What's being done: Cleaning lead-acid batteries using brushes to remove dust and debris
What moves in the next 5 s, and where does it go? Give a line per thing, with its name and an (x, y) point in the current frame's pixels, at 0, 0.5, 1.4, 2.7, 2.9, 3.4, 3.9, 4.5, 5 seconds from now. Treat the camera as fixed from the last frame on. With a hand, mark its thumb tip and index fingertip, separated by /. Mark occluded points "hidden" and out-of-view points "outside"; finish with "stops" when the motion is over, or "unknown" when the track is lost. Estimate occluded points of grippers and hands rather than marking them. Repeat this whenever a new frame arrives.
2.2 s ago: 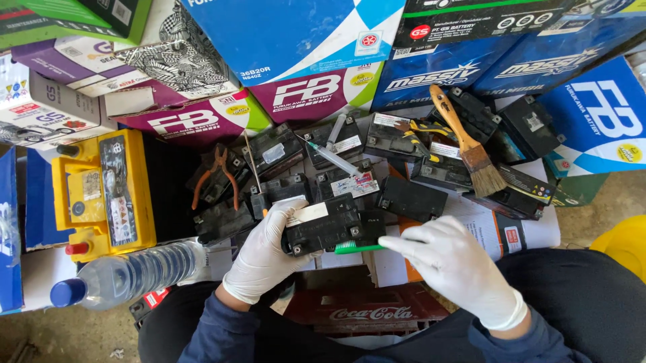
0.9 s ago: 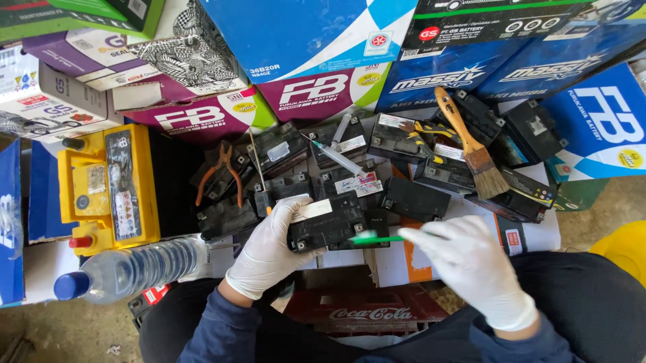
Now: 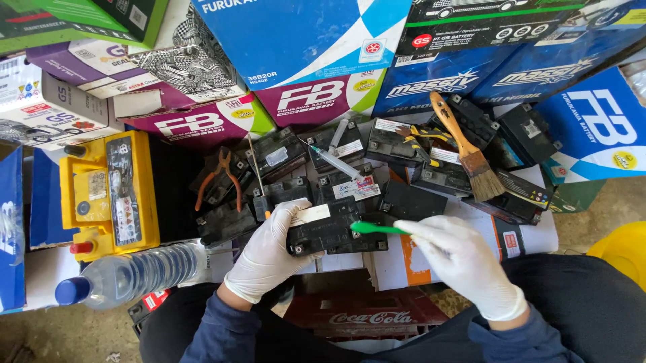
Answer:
small black battery: (325, 227) (326, 227) (341, 224) (336, 226) (335, 227) (327, 227) stops
green toothbrush: (395, 230) (408, 219) (375, 266) (409, 198) (367, 216) (370, 230) (376, 232) stops
left hand: (321, 256)/(309, 205) (319, 255)/(308, 206) (340, 252)/(312, 198) (327, 253)/(304, 196) (328, 255)/(299, 192) (322, 254)/(302, 194) (323, 253)/(310, 199) (334, 257)/(314, 200) (337, 252)/(315, 202)
right hand: (417, 241)/(398, 224) (434, 235)/(417, 213) (411, 312)/(393, 268) (437, 219)/(418, 193) (393, 236)/(374, 209) (397, 245)/(374, 223) (404, 244)/(381, 224) (403, 238)/(382, 220) (399, 243)/(378, 224)

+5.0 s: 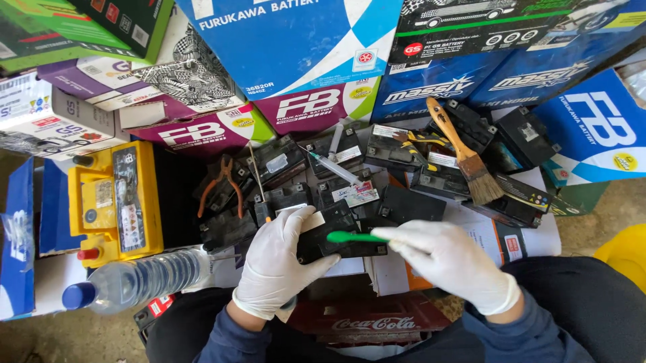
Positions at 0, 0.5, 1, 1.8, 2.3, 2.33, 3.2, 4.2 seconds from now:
small black battery: (325, 233) (327, 233) (326, 233) (334, 232) (345, 233) (345, 233) (333, 234) (340, 234)
green toothbrush: (371, 238) (352, 259) (366, 245) (372, 185) (370, 218) (369, 219) (381, 217) (389, 249)
left hand: (334, 258)/(313, 209) (335, 260)/(315, 209) (336, 259)/(317, 213) (348, 252)/(330, 206) (354, 263)/(337, 205) (352, 262)/(335, 205) (330, 263)/(324, 210) (348, 261)/(331, 211)
right hand: (396, 248)/(374, 230) (376, 264)/(356, 247) (395, 255)/(373, 234) (401, 198)/(382, 182) (402, 233)/(377, 212) (403, 235)/(380, 213) (420, 234)/(399, 210) (416, 276)/(405, 245)

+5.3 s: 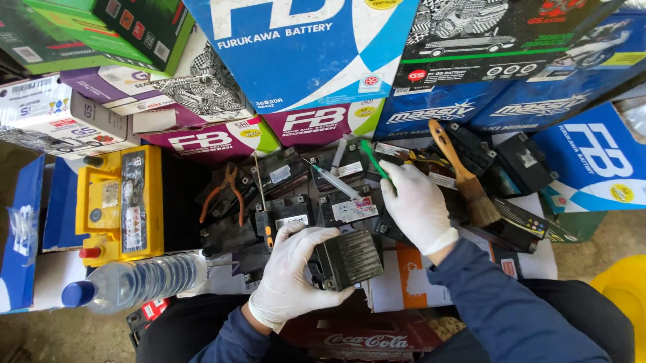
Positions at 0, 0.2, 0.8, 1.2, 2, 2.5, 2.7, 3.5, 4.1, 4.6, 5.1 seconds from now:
small black battery: (348, 260) (346, 259) (345, 258) (346, 258) (358, 256) (359, 256) (363, 255) (366, 253) (367, 260) (357, 260) (357, 259)
green toothbrush: (380, 169) (367, 167) (371, 183) stops
wooden-handled paintbrush: (462, 172) (462, 172) (462, 172) (461, 162) (471, 250) (467, 272) (469, 260) (460, 283) (500, 272) (478, 253) (478, 248)
left hand: (352, 288)/(337, 234) (351, 288)/(338, 234) (347, 286)/(338, 234) (353, 288)/(341, 234) (364, 286)/(355, 227) (368, 285)/(360, 227) (369, 285)/(362, 226) (372, 280)/(366, 227) (381, 288)/(370, 231) (370, 288)/(355, 231) (368, 290)/(354, 233)
right hand: (385, 182)/(383, 162) (375, 180)/(371, 165) (427, 158)/(433, 142) (454, 165)/(464, 140) (432, 244)/(431, 226) (420, 262)/(415, 243) (432, 253)/(429, 234) (422, 266)/(422, 249) (453, 253)/(449, 237) (444, 240)/(439, 226) (444, 235)/(439, 223)

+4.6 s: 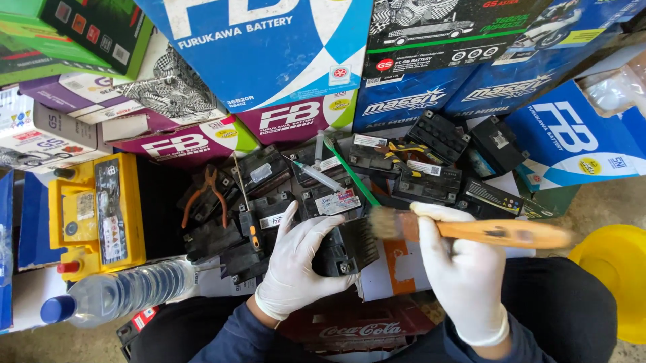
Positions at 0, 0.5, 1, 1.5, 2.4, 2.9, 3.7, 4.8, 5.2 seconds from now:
wooden-handled paintbrush: (459, 230) (459, 226) (458, 216) (444, 210) (431, 216) (441, 229) (437, 224) (405, 248) (395, 286)
right hand: (427, 221)/(422, 208) (427, 216)/(422, 205) (431, 208)/(421, 200) (422, 207)/(411, 200) (407, 214)/(394, 209) (414, 227)/(401, 222) (414, 224)/(402, 217) (387, 240)/(386, 228) (368, 263)/(365, 248)

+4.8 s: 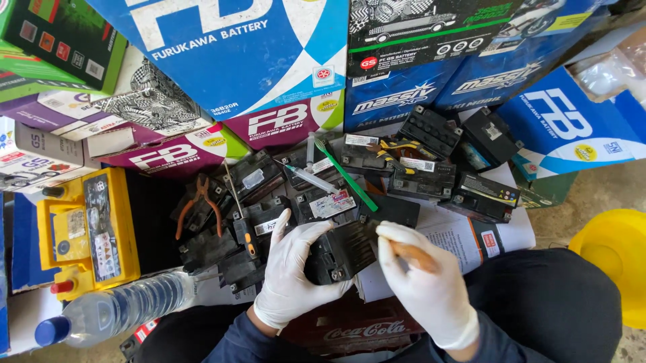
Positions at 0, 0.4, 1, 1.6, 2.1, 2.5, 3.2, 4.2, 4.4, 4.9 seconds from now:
wooden-handled paintbrush: (402, 250) (394, 290) (417, 286) (434, 288) (450, 253) (398, 237) (433, 233) (456, 204) (434, 208) (434, 205)
right hand: (383, 242)/(381, 230) (364, 267)/(361, 253) (377, 261)/(374, 246) (387, 260)/(380, 249) (409, 239)/(404, 219) (378, 239)/(374, 229) (399, 226)/(398, 215) (436, 199)/(420, 189) (416, 207)/(397, 207) (421, 199)/(398, 198)

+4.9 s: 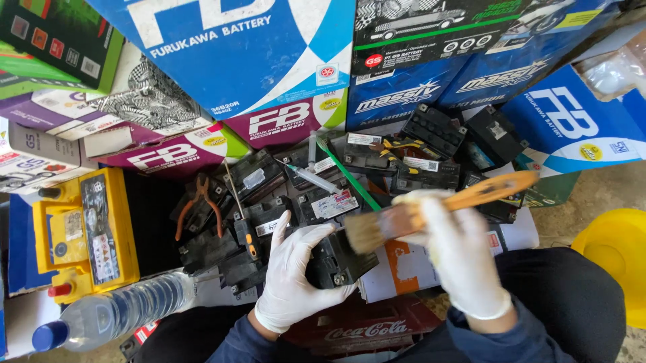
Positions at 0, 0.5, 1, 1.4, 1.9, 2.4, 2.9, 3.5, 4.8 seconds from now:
wooden-handled paintbrush: (437, 207) (448, 207) (446, 209) (438, 277) (444, 297) (428, 301) (429, 303) (427, 273) (436, 261)
left hand: (355, 284)/(332, 229) (356, 281)/(333, 230) (358, 281)/(336, 229) (357, 281)/(335, 229) (355, 281)/(334, 228) (357, 282)/(336, 228) (357, 281)/(339, 226) (362, 282)/(343, 226) (363, 284)/(347, 229)
right hand: (424, 201)/(401, 200) (430, 202)/(412, 201) (426, 208)/(413, 203) (404, 267)/(395, 250) (404, 278)/(397, 260) (393, 279)/(386, 267) (389, 277)/(384, 268) (394, 262)/(390, 246) (407, 250)/(402, 237)

